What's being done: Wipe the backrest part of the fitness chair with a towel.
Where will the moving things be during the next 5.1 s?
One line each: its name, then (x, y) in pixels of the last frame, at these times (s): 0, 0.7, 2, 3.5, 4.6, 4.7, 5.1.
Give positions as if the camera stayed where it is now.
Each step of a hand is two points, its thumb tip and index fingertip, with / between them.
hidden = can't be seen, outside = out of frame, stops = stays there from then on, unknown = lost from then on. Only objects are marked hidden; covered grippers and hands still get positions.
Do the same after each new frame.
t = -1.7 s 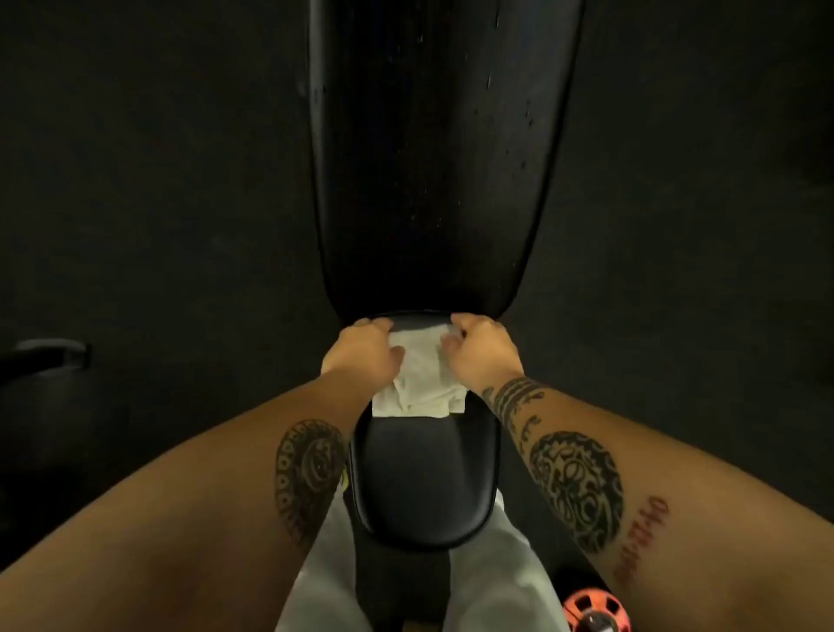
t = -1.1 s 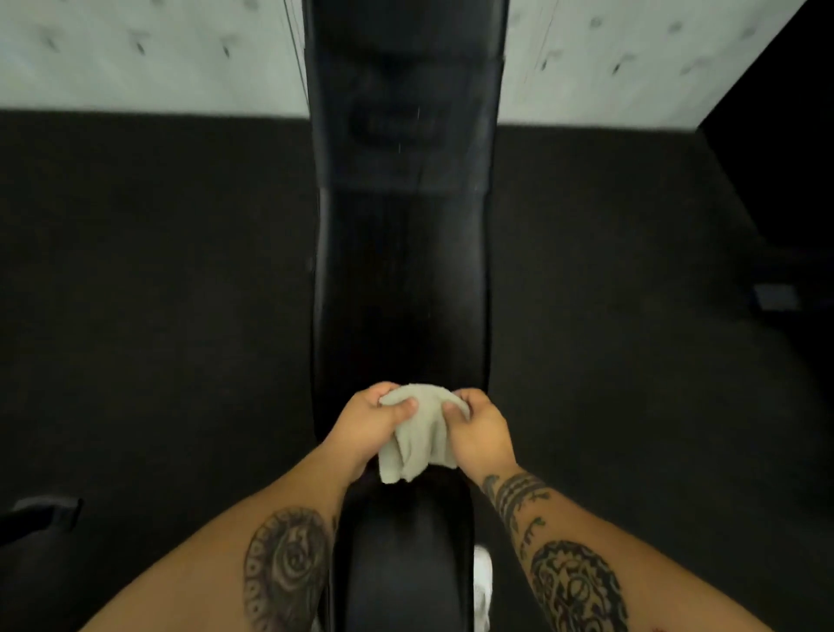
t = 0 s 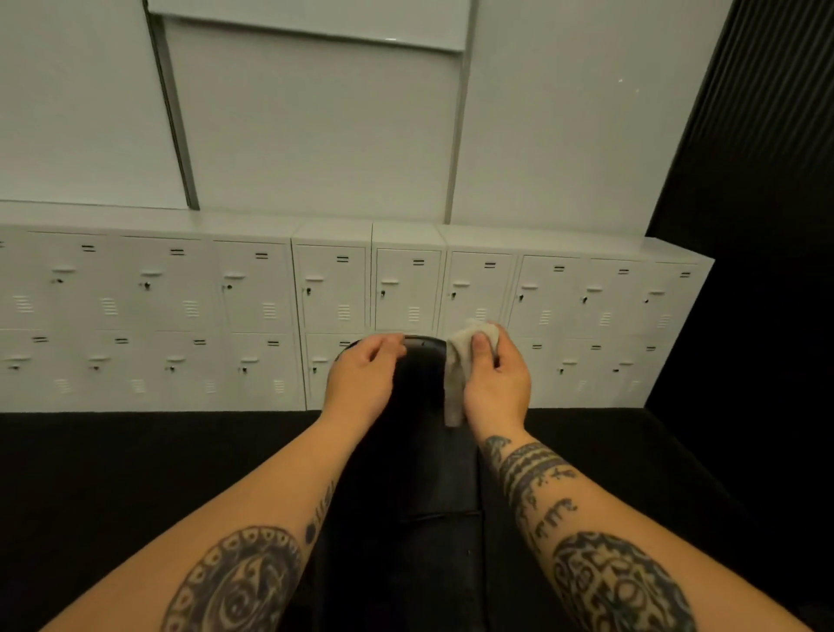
white towel: (464, 361) (406, 341) (444, 355) (460, 383) (465, 436) (470, 418) (465, 445)
left hand: (393, 334)/(408, 334) (384, 333)/(393, 327) (418, 344)/(415, 328) (405, 353)/(407, 316) (408, 425)/(408, 376) stops
right hand: (481, 336)/(482, 324) (414, 314)/(420, 332) (454, 327)/(449, 340) (466, 380)/(478, 383) (468, 441)/(475, 439) (481, 428)/(484, 411) (467, 457)/(477, 448)

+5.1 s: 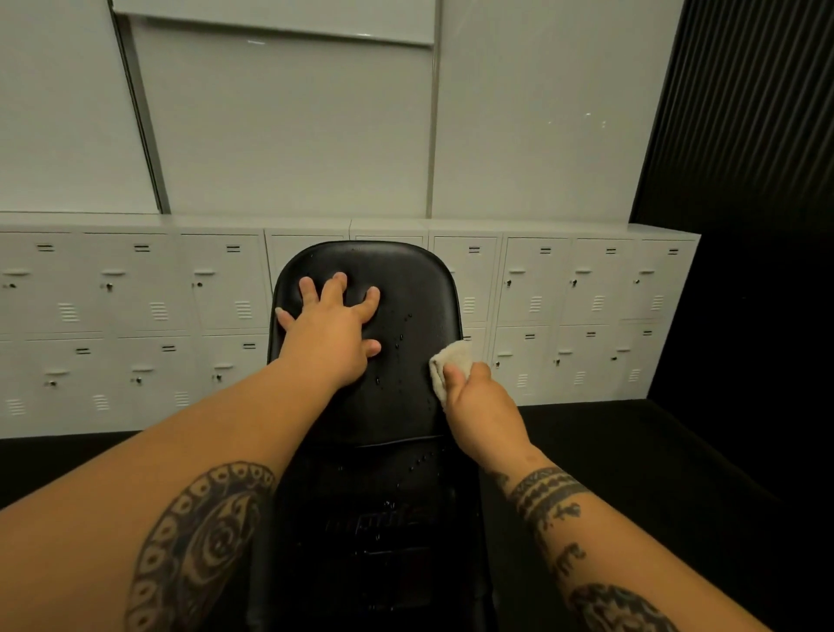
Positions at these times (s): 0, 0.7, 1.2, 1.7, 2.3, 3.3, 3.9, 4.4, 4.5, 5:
white towel: (448, 364) (454, 334) (242, 290) (275, 283) (288, 297) (269, 300) (352, 254) (346, 248) (369, 264) (378, 260)
left hand: (376, 340)/(374, 284) (355, 313)/(358, 269) (234, 272)/(242, 287) (276, 255)/(288, 301) (294, 298)/(278, 266) (285, 299)/(268, 310) (351, 249)/(340, 224) (353, 251)/(345, 230) (382, 276)/(378, 249) (398, 264)/(398, 243)
right hand: (450, 373)/(463, 371) (465, 327)/(468, 347) (366, 278)/(350, 280) (438, 321)/(463, 290) stops

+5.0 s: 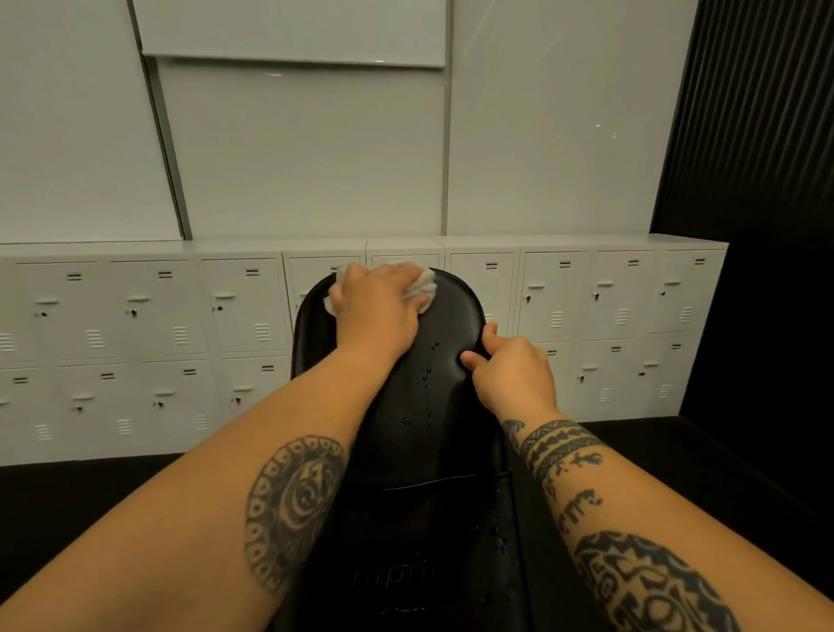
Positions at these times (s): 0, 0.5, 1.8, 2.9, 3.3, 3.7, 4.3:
white towel: (401, 287) (452, 315) (422, 350) (455, 332) (431, 371) (436, 401) (472, 395)
left hand: (422, 290)/(421, 268) (462, 299)/(463, 290) (331, 353)/(283, 317) (332, 352)/(284, 315) (332, 351)/(286, 314) (332, 351)/(284, 316) (333, 405)/(277, 355)
right hand: (469, 347)/(489, 319) (454, 292)/(435, 302) (436, 362)/(418, 338) (472, 350)/(458, 322) (446, 390)/(426, 368) (450, 421)/(430, 395) (497, 418)/(469, 384)

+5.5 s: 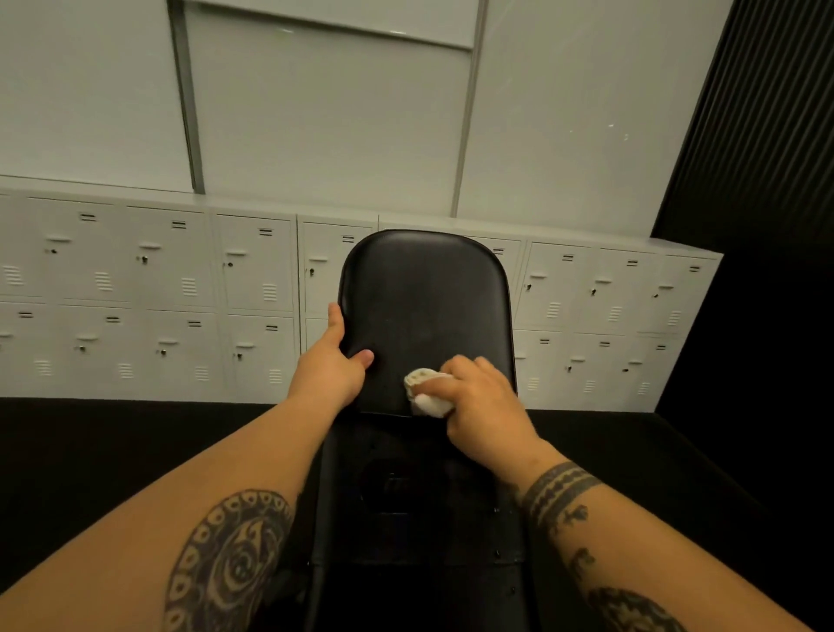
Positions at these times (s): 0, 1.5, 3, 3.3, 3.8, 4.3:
white towel: (429, 392) (356, 366) (344, 326) (352, 328) (395, 363) (417, 323)
left hand: (365, 349)/(329, 299) (323, 363)/(330, 336) (346, 326)/(329, 323) (352, 329)/(329, 299) (408, 394)/(432, 362) (449, 340)/(455, 303)
right hand: (431, 398)/(417, 388) (369, 383)/(347, 356) (475, 348)/(520, 330) (479, 350)/(526, 326) (477, 351)/(523, 326) (515, 357)/(520, 333)

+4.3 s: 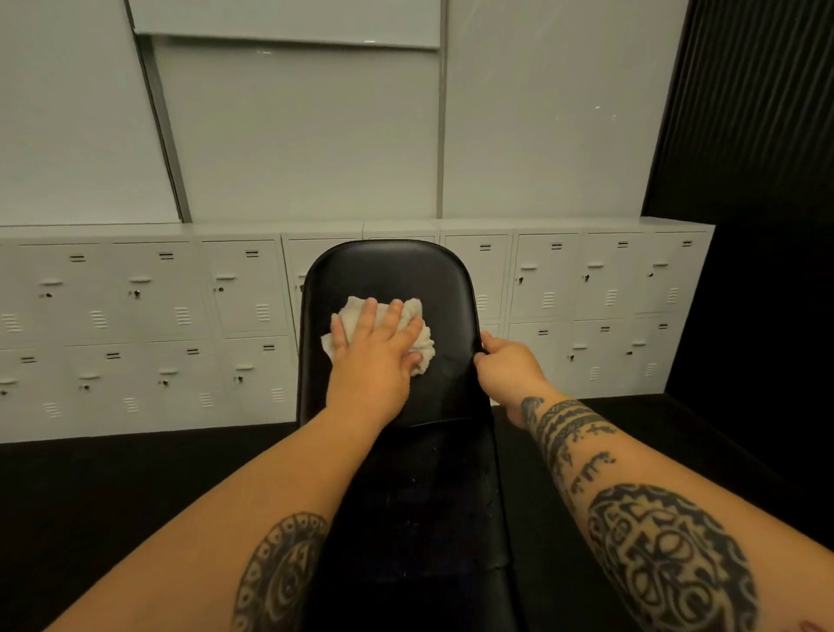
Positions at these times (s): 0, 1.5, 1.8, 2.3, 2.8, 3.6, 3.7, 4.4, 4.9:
white towel: (379, 334) (419, 360) (369, 413) (432, 283) (425, 283) (446, 341) (444, 308) (473, 312) (402, 350)
left hand: (413, 348)/(416, 309) (320, 339)/(302, 308) (317, 339)/(298, 307) (318, 338)/(298, 306) (316, 338)/(296, 307) (316, 338)/(298, 308) (316, 338)/(296, 307) (318, 337)/(298, 307) (311, 340)/(299, 309)
right hand: (482, 358)/(488, 333) (428, 373)/(413, 350) (389, 422)/(358, 408) (440, 297)/(436, 275) (436, 297)/(430, 280) (453, 361)/(439, 334) (448, 328)/(441, 297) (468, 312)/(475, 311) (367, 390)/(349, 357)

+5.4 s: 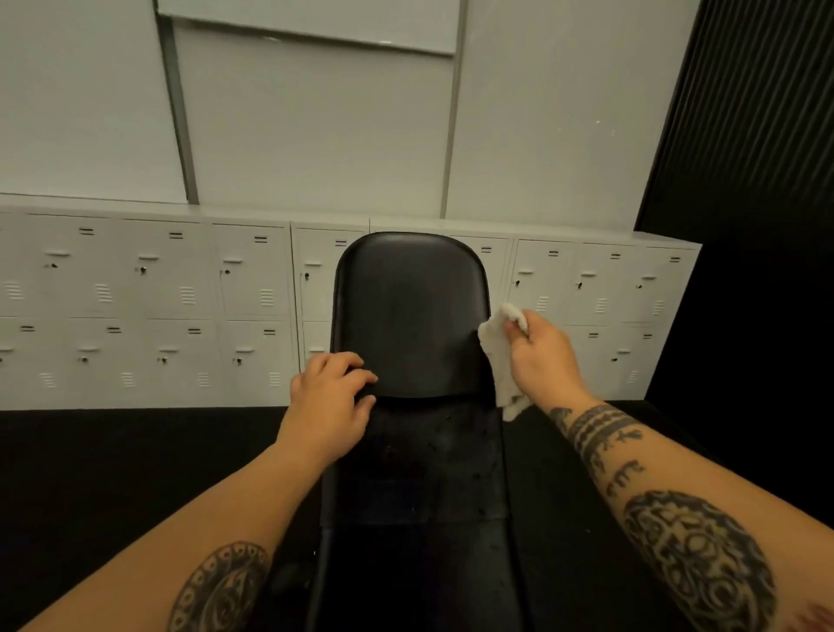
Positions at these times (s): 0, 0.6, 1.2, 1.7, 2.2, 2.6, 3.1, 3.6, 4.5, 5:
white towel: (503, 357) (421, 364) (449, 400) (350, 400) (378, 412) (371, 418) (509, 398) (454, 408) (413, 436) (521, 401)
left hand: (372, 395)/(375, 374) (353, 448)/(366, 442) (359, 437)/(364, 424) (335, 436)/(344, 428) (337, 435)/(344, 423) (338, 438)/(346, 424) (427, 408)/(422, 406) (415, 459)/(429, 444) (380, 437)/(378, 404) (455, 422)/(452, 409)
right hand: (509, 317)/(502, 327) (417, 371)/(416, 356) (459, 403)/(453, 391) (337, 401)/(333, 386) (387, 411)/(377, 406) (374, 419)/(366, 414) (500, 368)/(496, 367) (432, 390)/(438, 391) (416, 435)/(418, 426) (506, 368)/(515, 383)

